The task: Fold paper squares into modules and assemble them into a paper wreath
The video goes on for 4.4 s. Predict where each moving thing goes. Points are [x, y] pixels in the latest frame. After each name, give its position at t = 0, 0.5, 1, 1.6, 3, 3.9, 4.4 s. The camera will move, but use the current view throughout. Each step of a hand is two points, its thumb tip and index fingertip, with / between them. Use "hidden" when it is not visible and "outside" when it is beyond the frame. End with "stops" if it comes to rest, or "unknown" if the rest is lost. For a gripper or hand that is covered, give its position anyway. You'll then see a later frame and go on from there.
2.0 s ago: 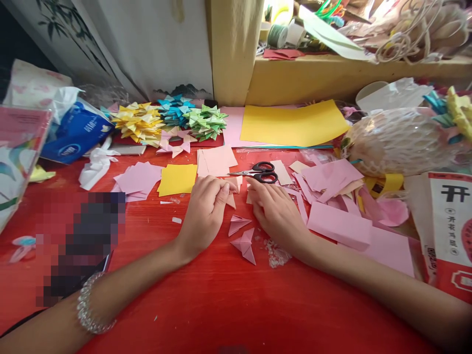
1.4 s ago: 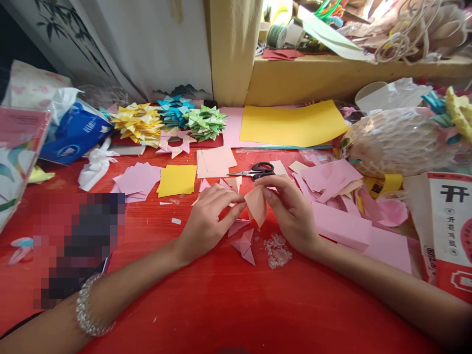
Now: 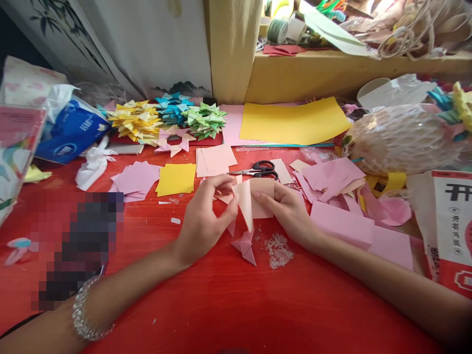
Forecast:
peach origami paper square: [251, 201] [251, 208] [251, 214] [259, 207] [258, 207] [250, 210] [248, 209]
left hand: [235, 199]/[234, 179] [237, 202]/[234, 186] [237, 206]/[253, 198] [241, 211]/[260, 199] [238, 211]/[254, 200] [245, 198]/[241, 204] [242, 195]/[239, 200]
right hand: [255, 191]/[247, 189] [253, 193]/[244, 197] [253, 194]/[240, 199] [261, 185]/[256, 197] [254, 194]/[243, 189] [246, 207]/[240, 176] [244, 204]/[241, 210]

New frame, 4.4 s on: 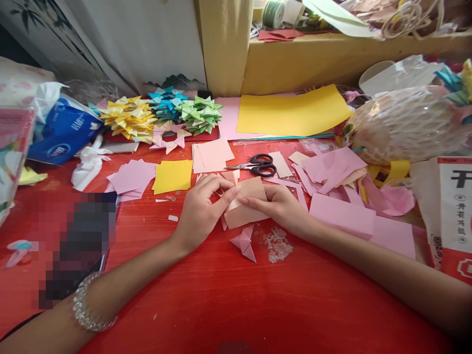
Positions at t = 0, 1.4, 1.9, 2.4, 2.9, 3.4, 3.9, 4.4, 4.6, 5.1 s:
peach origami paper square: [246, 204] [251, 197] [248, 206] [245, 202] [244, 207] [242, 210] [242, 210] [243, 206] [243, 207] [241, 217]
right hand: [241, 199]/[239, 205] [246, 191]/[244, 191] [240, 202]/[237, 201] [255, 187]/[241, 173] [256, 192]/[234, 183] [251, 188]/[235, 182] [245, 191]/[234, 189] [248, 186]/[238, 189] [246, 188]/[239, 192] [241, 196]/[240, 203]

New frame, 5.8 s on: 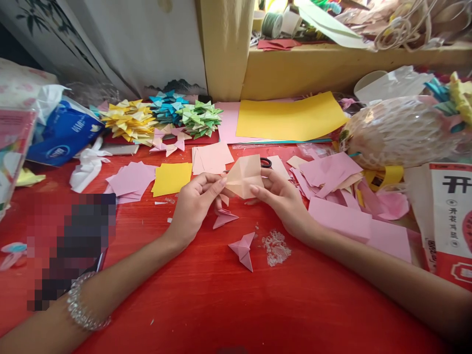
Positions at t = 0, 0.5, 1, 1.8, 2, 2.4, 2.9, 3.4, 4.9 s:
peach origami paper square: [244, 178] [249, 184] [246, 193] [244, 201] [244, 201] [244, 204] [244, 210] [242, 187] [248, 200]
left hand: [227, 179]/[226, 186] [242, 198]/[242, 193] [236, 188]/[240, 193] [232, 188]/[233, 201] [232, 186]/[233, 200] [235, 187]/[237, 196] [238, 193]/[238, 199] [223, 179]/[225, 191] [233, 193]/[243, 191]
right hand: [252, 185]/[248, 173] [245, 194]/[248, 176] [255, 185]/[243, 183] [257, 192]/[241, 189] [258, 192]/[242, 193] [256, 192]/[241, 191] [243, 195]/[243, 206] [266, 171]/[258, 185] [257, 186]/[246, 185]

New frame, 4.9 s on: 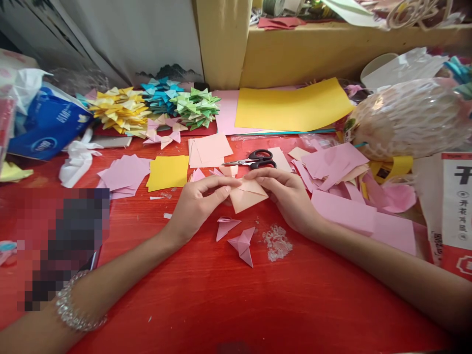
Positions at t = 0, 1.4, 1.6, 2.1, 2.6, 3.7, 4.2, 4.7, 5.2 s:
peach origami paper square: [248, 194] [244, 188] [244, 186] [246, 187] [239, 192] [237, 194] [239, 189] stops
left hand: [232, 186]/[242, 184] [229, 188]/[240, 192] [233, 186]/[239, 184] [238, 197]/[255, 188] [239, 196]/[240, 176] [237, 186]/[236, 195] [236, 188]/[238, 180] stops
right hand: [257, 178]/[246, 177] [255, 185]/[245, 184] [257, 183]/[244, 182] [241, 196]/[247, 189] [247, 185]/[243, 192] [242, 192]/[247, 201] [247, 186]/[245, 189] [252, 182]/[249, 181] [252, 184]/[246, 186]

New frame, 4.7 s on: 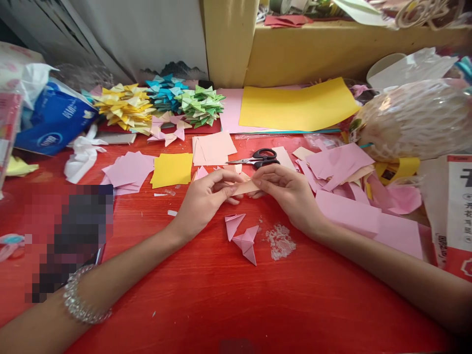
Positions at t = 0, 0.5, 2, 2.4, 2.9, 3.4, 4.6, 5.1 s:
peach origami paper square: [246, 187] [243, 185] [245, 191] [245, 193] [244, 186] [247, 188] [242, 187] [241, 196]
left hand: [239, 186]/[244, 181] [238, 185]/[241, 182] [245, 189]/[246, 176] [243, 191]/[247, 176] [245, 189]/[242, 173] [247, 194]/[259, 178] [240, 181]/[242, 189] [242, 186]/[240, 198]
right hand: [257, 180]/[254, 179] [257, 182]/[250, 184] [249, 188]/[246, 178] [249, 185]/[249, 192] [250, 187]/[248, 199] [251, 188]/[254, 206] [247, 190]/[244, 199] [243, 200]/[243, 209]

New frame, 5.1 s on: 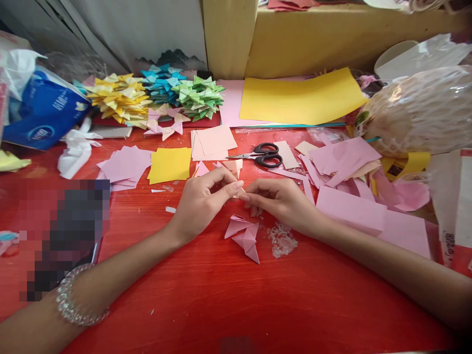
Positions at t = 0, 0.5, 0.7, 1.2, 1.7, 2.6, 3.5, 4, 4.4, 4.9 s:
peach origami paper square: [241, 192] [245, 199] [244, 195] [242, 184] [243, 181] [221, 170] [234, 177] stops
pink folded triangular module: [235, 226] [235, 226] [235, 226] [235, 226] [235, 226] [236, 216] [260, 172] [259, 170] [254, 176] [259, 175]
left hand: [242, 181]/[240, 194] [249, 195]/[240, 201] [248, 193]/[238, 202] [240, 177]/[223, 193] [223, 165]/[222, 186] [228, 167]/[233, 154] [240, 176]/[238, 177] [240, 175]/[239, 179] [243, 181]/[244, 178] [243, 180]/[246, 176]
right hand: [244, 196]/[243, 206] [245, 203]/[256, 215] [243, 205]/[251, 216] [246, 192]/[259, 208] [252, 188]/[256, 203] [241, 208]/[231, 214] [254, 176]/[253, 172] [256, 172]/[253, 151] [257, 177]/[252, 168] [259, 181]/[255, 173]

